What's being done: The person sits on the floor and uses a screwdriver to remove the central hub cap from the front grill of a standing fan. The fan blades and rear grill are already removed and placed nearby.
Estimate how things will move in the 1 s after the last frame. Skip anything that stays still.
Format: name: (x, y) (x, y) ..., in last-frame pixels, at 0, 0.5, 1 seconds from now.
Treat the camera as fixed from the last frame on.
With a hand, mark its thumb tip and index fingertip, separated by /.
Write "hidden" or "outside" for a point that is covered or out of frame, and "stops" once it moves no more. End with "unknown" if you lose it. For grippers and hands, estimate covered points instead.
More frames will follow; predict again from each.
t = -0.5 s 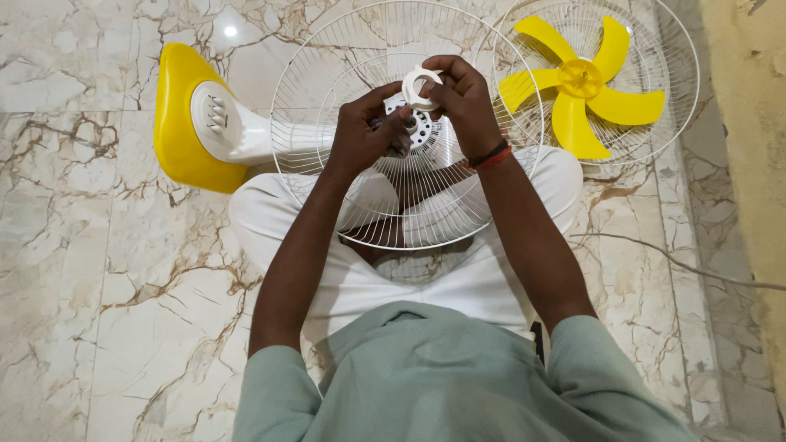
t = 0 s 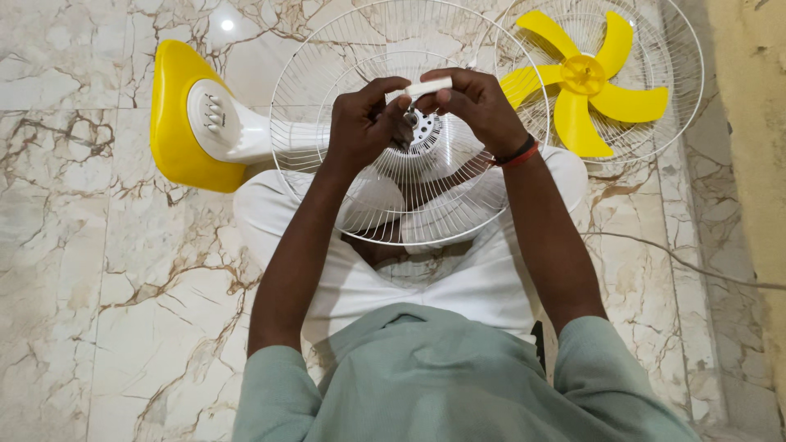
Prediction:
white plastic ring nut: (419, 90) (424, 89) (398, 131)
left hand: (408, 99)/(408, 86) (413, 109)/(411, 96) (390, 149)/(390, 136)
right hand: (441, 94)/(424, 80) (427, 92)/(418, 92) (408, 136)/(401, 125)

